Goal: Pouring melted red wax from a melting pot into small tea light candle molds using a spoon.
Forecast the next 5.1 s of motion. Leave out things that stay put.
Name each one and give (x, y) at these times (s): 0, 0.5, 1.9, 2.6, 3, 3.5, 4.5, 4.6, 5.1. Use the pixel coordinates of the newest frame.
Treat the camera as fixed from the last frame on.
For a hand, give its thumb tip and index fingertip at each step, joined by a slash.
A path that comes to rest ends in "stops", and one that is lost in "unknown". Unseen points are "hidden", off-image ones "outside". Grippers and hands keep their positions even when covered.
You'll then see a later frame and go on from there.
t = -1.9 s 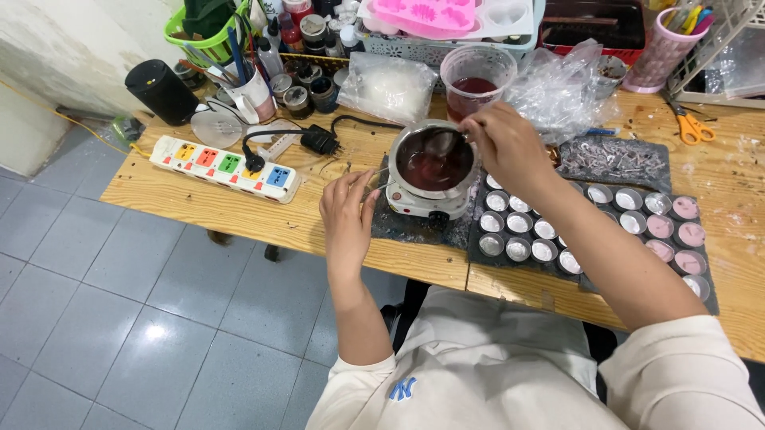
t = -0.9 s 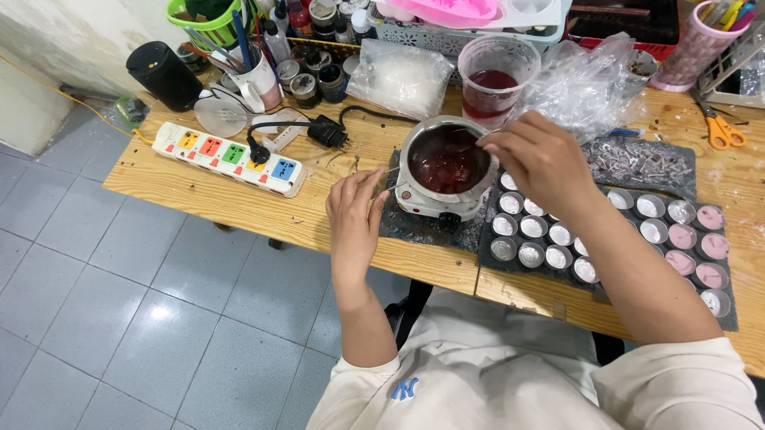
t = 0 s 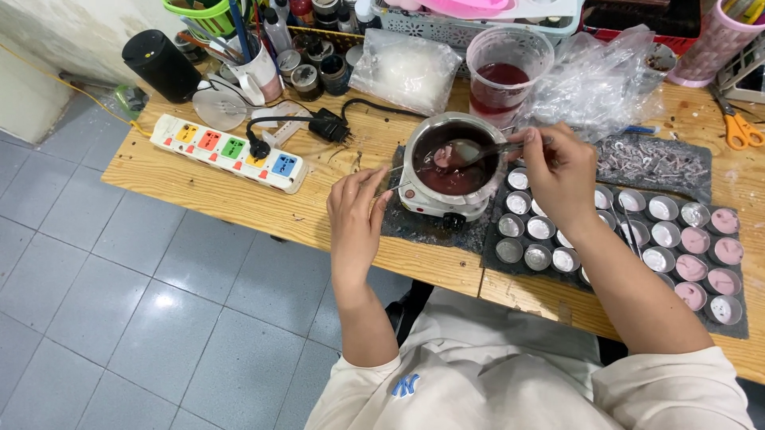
metal spoon: (484, 149) (477, 159) (485, 175) (478, 183) (503, 170) stops
metal tweezers: (626, 227) (626, 227) (626, 227) (626, 227) (626, 227) (641, 230) (464, 150) (463, 143) (628, 132)
right hand: (529, 131)/(514, 136) (500, 159)/(496, 157) (498, 167)/(497, 169) (487, 186)/(490, 170) (614, 174)/(620, 164) (634, 253)/(650, 252) (489, 152)/(486, 143) (500, 143)/(490, 138) (600, 126)/(605, 121)

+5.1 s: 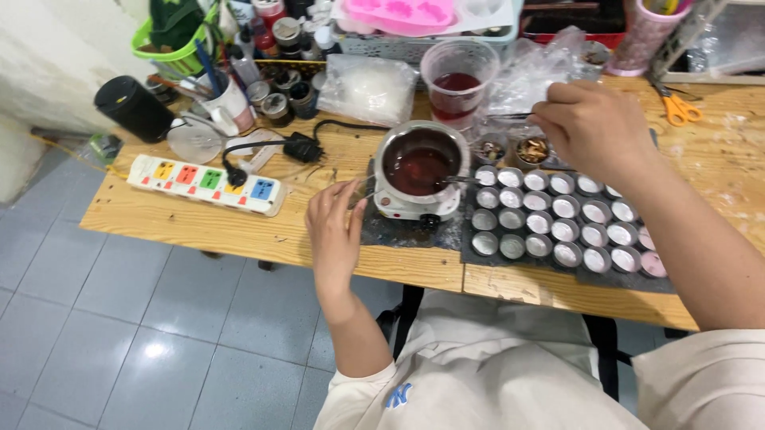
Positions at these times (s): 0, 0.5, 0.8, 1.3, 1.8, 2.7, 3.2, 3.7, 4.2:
metal tweezers: (516, 116) (660, 141) (651, 154) (709, 174) (701, 206) (715, 197) (707, 204) (710, 202) (731, 201)
pink tea light wax disc: (644, 206) (644, 206) (644, 206) (644, 206) (644, 206) (644, 206) (644, 206) (644, 206) (648, 187)
left hand: (363, 204)/(356, 182) (362, 205)/(353, 181) (360, 207)/(355, 183) (360, 208)/(355, 187) (361, 213)/(355, 187) (359, 208)/(348, 186) (412, 196)/(421, 182) (600, 218)/(604, 207) (603, 225)/(613, 198)
right hand: (535, 121)/(539, 116) (666, 144)/(674, 152) (654, 156)/(663, 157) (682, 170)/(688, 169) (685, 197)/(700, 199) (708, 194)/(721, 195) (695, 197)/(705, 196) (691, 194)/(704, 191) (708, 195)/(725, 191)

